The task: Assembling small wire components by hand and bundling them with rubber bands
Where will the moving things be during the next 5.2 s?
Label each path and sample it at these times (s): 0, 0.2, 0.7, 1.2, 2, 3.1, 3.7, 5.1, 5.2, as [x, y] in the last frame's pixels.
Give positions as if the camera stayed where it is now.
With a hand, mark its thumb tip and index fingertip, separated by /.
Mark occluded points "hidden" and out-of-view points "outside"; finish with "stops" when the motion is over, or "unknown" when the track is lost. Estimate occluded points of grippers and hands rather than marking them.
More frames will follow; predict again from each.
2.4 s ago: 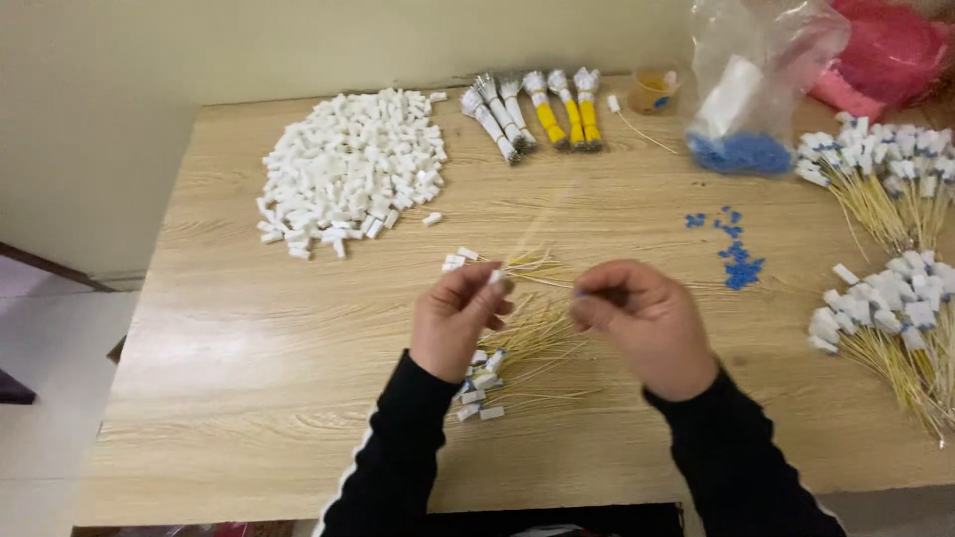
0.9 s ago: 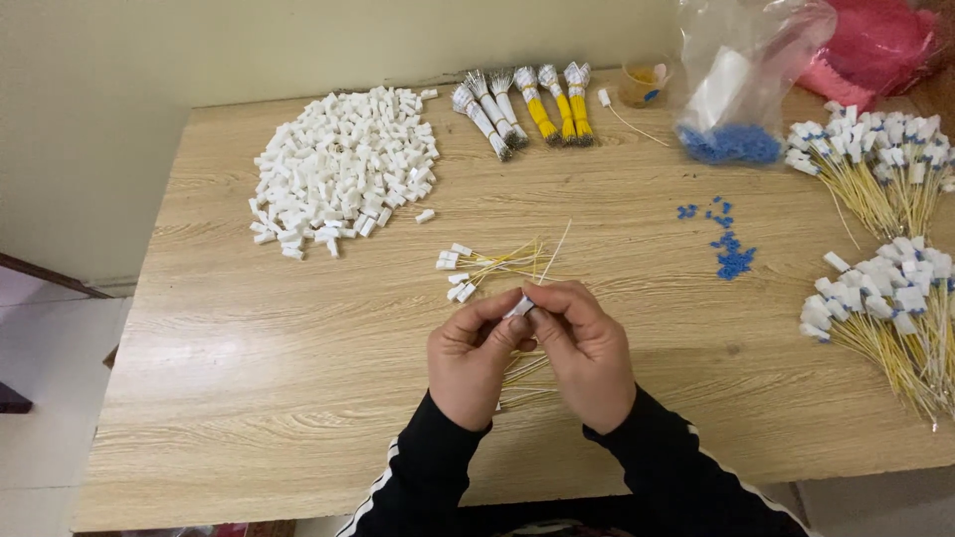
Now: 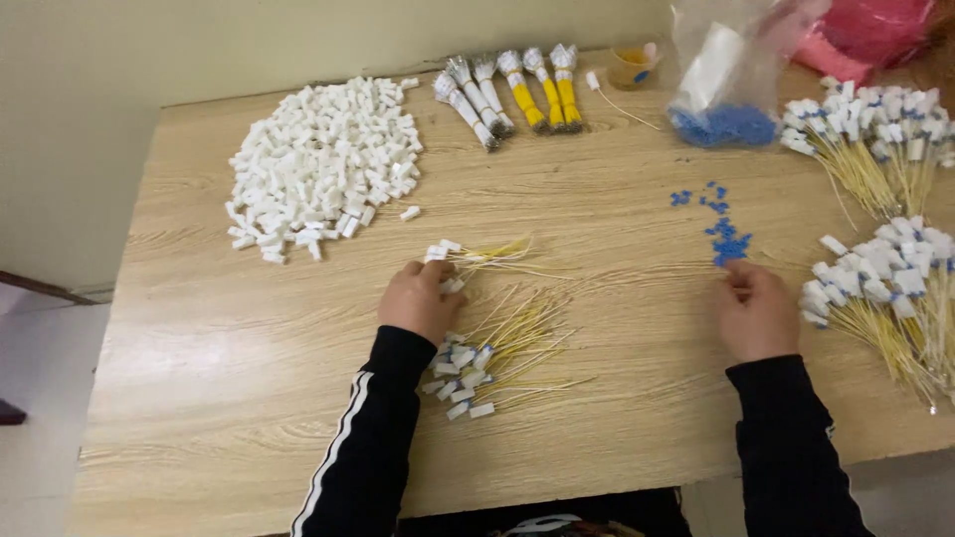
white connector with yellow and white wires: hidden hidden [451, 250] [456, 277] [496, 301] [521, 322] [519, 320] hidden hidden
small blue clip: hidden hidden hidden hidden [546, 297] [527, 314] [523, 315] hidden hidden
left hand: [467, 296]/[449, 271] [451, 282]/[440, 268] [450, 262]/[444, 249] [458, 288]/[457, 277] [500, 310]/[497, 292] [524, 330]/[523, 310] [519, 325]/[522, 312] [447, 252]/[457, 227] [461, 259]/[466, 231]
right hand: [723, 287]/[726, 265] [725, 275]/[728, 263] [698, 220]/[700, 211] [664, 205]/[672, 200] [551, 296]/[542, 288] [535, 316]/[527, 304] [530, 328]/[520, 308] [677, 196]/[686, 203] [676, 197]/[682, 204]

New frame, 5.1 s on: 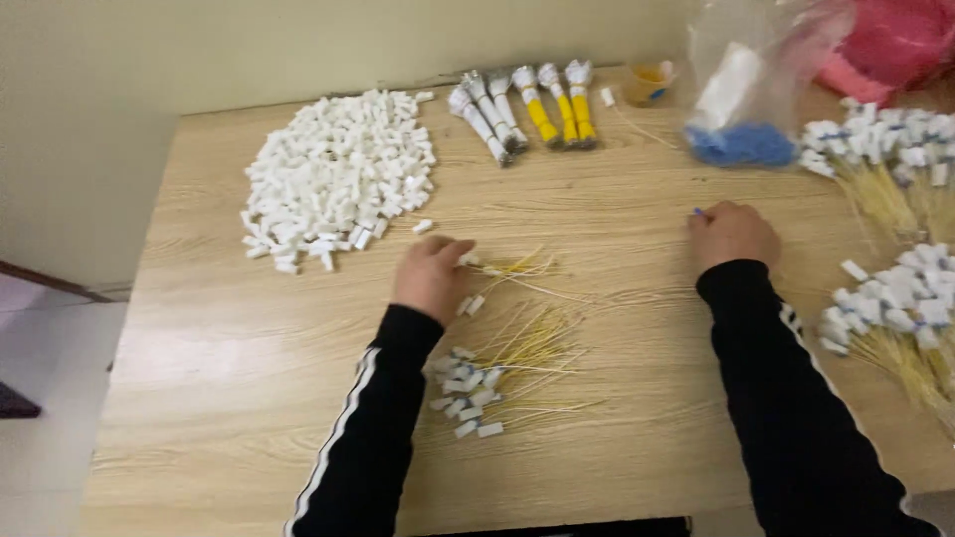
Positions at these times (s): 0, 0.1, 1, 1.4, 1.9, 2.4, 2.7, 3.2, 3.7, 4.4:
white connector with yellow and white wires: hidden hidden [460, 275] [523, 334] [532, 340] [530, 340] [518, 341] [514, 334] [487, 340] hidden
white connector with yellow and white wires: [475, 306] [475, 306] [475, 306] [475, 306] [475, 306] [475, 306] [475, 306] [475, 306] [475, 306] [463, 290]
small blue clip: hidden hidden hidden hidden hidden [537, 333] [526, 333] [518, 328] hidden hidden
left hand: [462, 267]/[472, 243] [475, 274]/[481, 246] [473, 294]/[452, 263] [529, 355]/[518, 315] [537, 359]/[530, 324] [525, 351]/[526, 322] [508, 350]/[510, 325] [506, 341]/[507, 316] [481, 344]/[481, 328] [465, 302]/[456, 288]
right hand: [697, 215]/[705, 222] [695, 217]/[702, 223] [593, 283]/[587, 278] [545, 330]/[543, 326] [556, 321]/[553, 318] [549, 333]/[537, 327] [539, 342]/[525, 332] [520, 343]/[523, 328] [533, 348]/[524, 330] [705, 231]/[709, 226]

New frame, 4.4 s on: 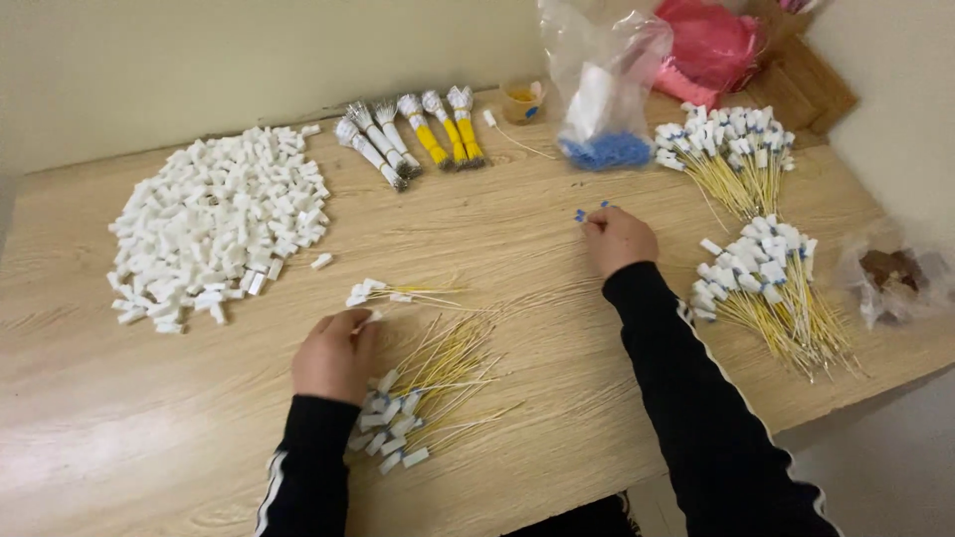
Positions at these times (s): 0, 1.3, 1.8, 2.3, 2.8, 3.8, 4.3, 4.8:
white connector with yellow and white wires: [372, 316] [386, 370] [394, 377] [391, 370] hidden hidden hidden hidden
white connector with yellow and white wires: [400, 297] [400, 297] [400, 297] [400, 297] [400, 297] [324, 345] [383, 367] [393, 386]
left hand: [374, 328]/[364, 315] [421, 363]/[405, 338] [425, 374]/[411, 350] [414, 370]/[407, 351] [389, 321]/[383, 298] [326, 354]/[325, 341] [398, 377]/[393, 351] [414, 395]/[402, 368]
right hand: [590, 226]/[593, 221] [422, 351]/[415, 342] [417, 362]/[406, 352] [417, 377]/[397, 358] [564, 282]/[563, 262] [570, 200]/[570, 215] [401, 356]/[402, 357] [413, 373]/[411, 371]

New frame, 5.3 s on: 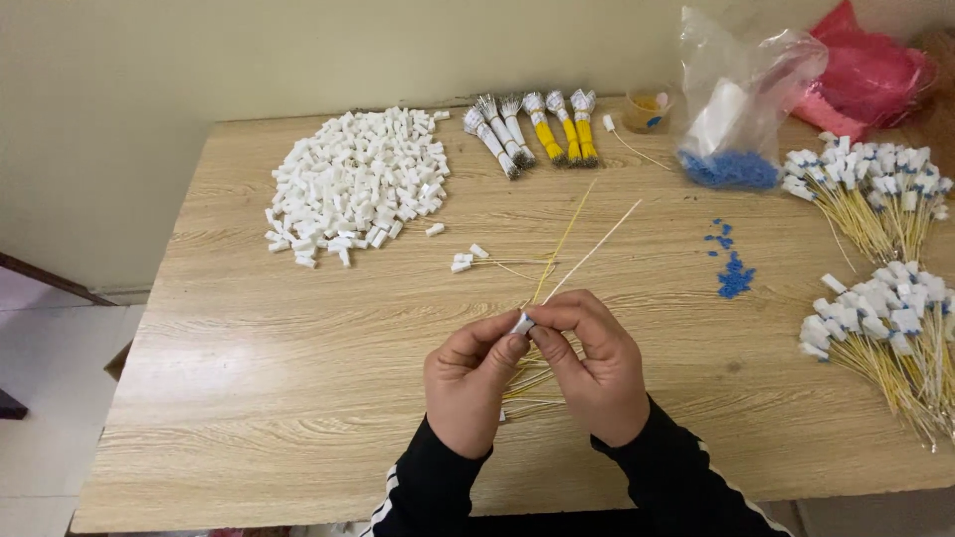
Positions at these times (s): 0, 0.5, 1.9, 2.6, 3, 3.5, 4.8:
white connector with yellow and white wires: [522, 324] [492, 332] hidden hidden hidden hidden hidden
white connector with yellow and white wires: [460, 267] [460, 267] [473, 288] [517, 334] [528, 335] [521, 338] hidden
left hand: [520, 343]/[515, 318] [489, 339]/[489, 326] [475, 302]/[472, 280] [515, 340]/[516, 315] [531, 356]/[525, 338] [518, 357]/[513, 345] [464, 263]/[458, 256]
right hand: [535, 330]/[528, 316] [548, 319]/[539, 303] [599, 270]/[595, 260] [538, 332]/[533, 315] [542, 333]/[535, 324] [532, 347]/[522, 326] [706, 251]/[700, 251]

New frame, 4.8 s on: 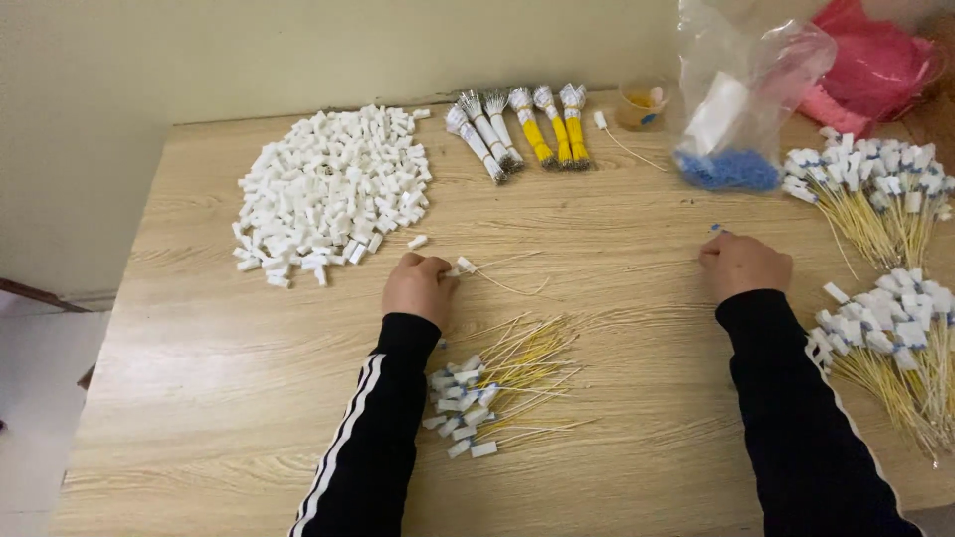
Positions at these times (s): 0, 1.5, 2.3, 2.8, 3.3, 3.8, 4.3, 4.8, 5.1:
white connector with yellow and white wires: [451, 272] [517, 428] hidden hidden hidden hidden hidden hidden hidden
white connector with yellow and white wires: [467, 265] [467, 265] [467, 265] [466, 270] [459, 285] [488, 356] [493, 367] [501, 363] [498, 356]
left hand: [454, 277]/[448, 268] [531, 414]/[517, 387] [459, 348]/[453, 333] [464, 276]/[472, 265] [464, 297]/[459, 278] [502, 361]/[492, 332] [502, 374]/[496, 344] [514, 370]/[504, 340] [507, 360]/[498, 330]
right hand: [709, 257]/[702, 256] [542, 403]/[523, 385] [698, 267]/[699, 254] [713, 222]/[719, 219] [622, 258]/[629, 256] [529, 370]/[528, 347] [532, 370]/[525, 355] [550, 357]/[538, 340] [551, 361]/[538, 347]

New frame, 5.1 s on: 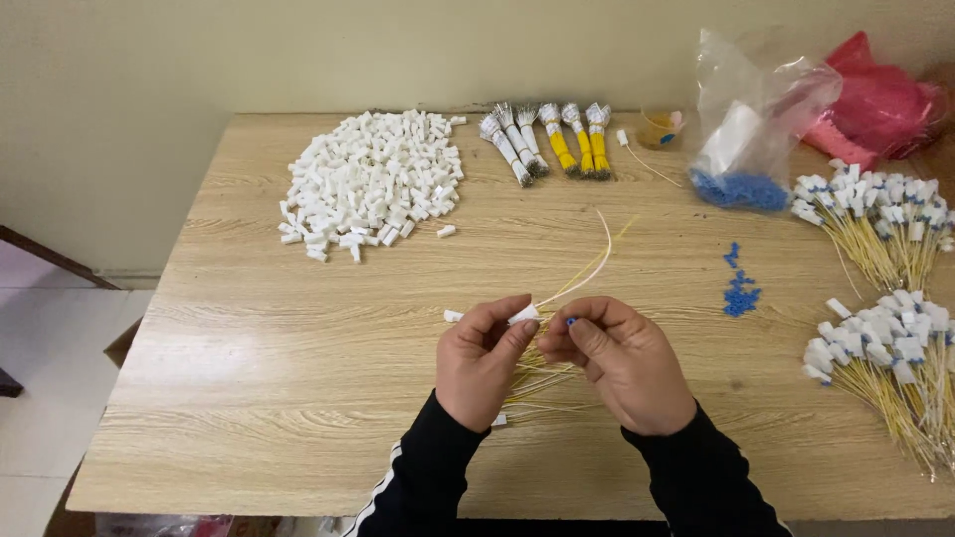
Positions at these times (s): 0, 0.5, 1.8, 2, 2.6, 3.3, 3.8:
white connector with yellow and white wires: [524, 315] [526, 323] [531, 323] [530, 323] [504, 304] [475, 321] hidden
small blue clip: [570, 321] [561, 321] [538, 316] [537, 316] [511, 303] [484, 321] hidden
bunch of wired connectors with blue clips: [525, 376] [525, 376] [525, 376] [525, 376] [525, 376] [525, 376] [495, 366]
left hand: [532, 321]/[524, 295] [538, 335]/[531, 318] [524, 336]/[541, 316] [523, 333]/[542, 315] [497, 312]/[512, 301] [474, 325]/[480, 312] [444, 397]/[429, 363]
right hand: [572, 323]/[560, 312] [559, 336]/[561, 314] [550, 326]/[535, 311] [548, 329]/[535, 311] [539, 317]/[530, 283] [564, 304]/[566, 308] [518, 376]/[503, 325]

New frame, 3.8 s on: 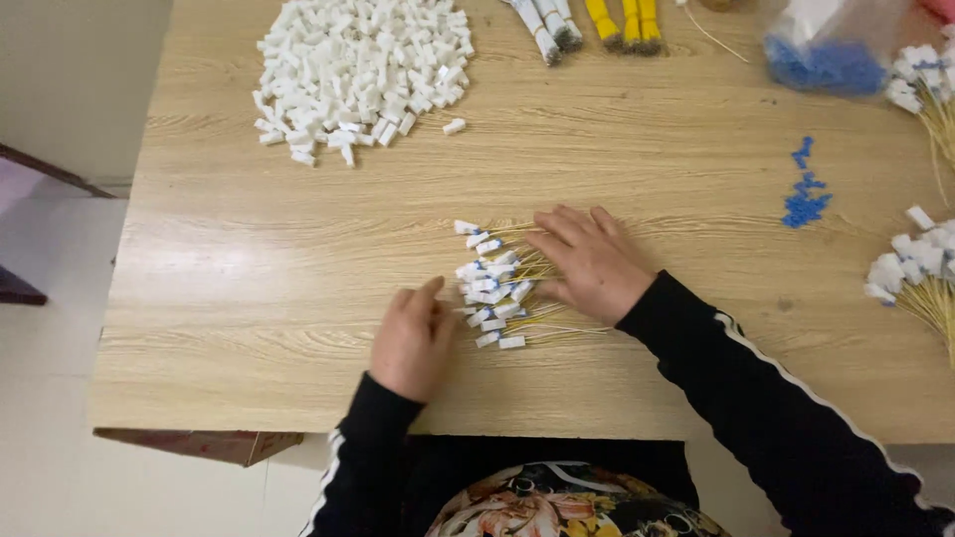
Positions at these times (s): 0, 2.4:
bunch of wired connectors with blue clips: [515, 286] outside
right hand: [540, 296]/[524, 239] [946, 331]/outside

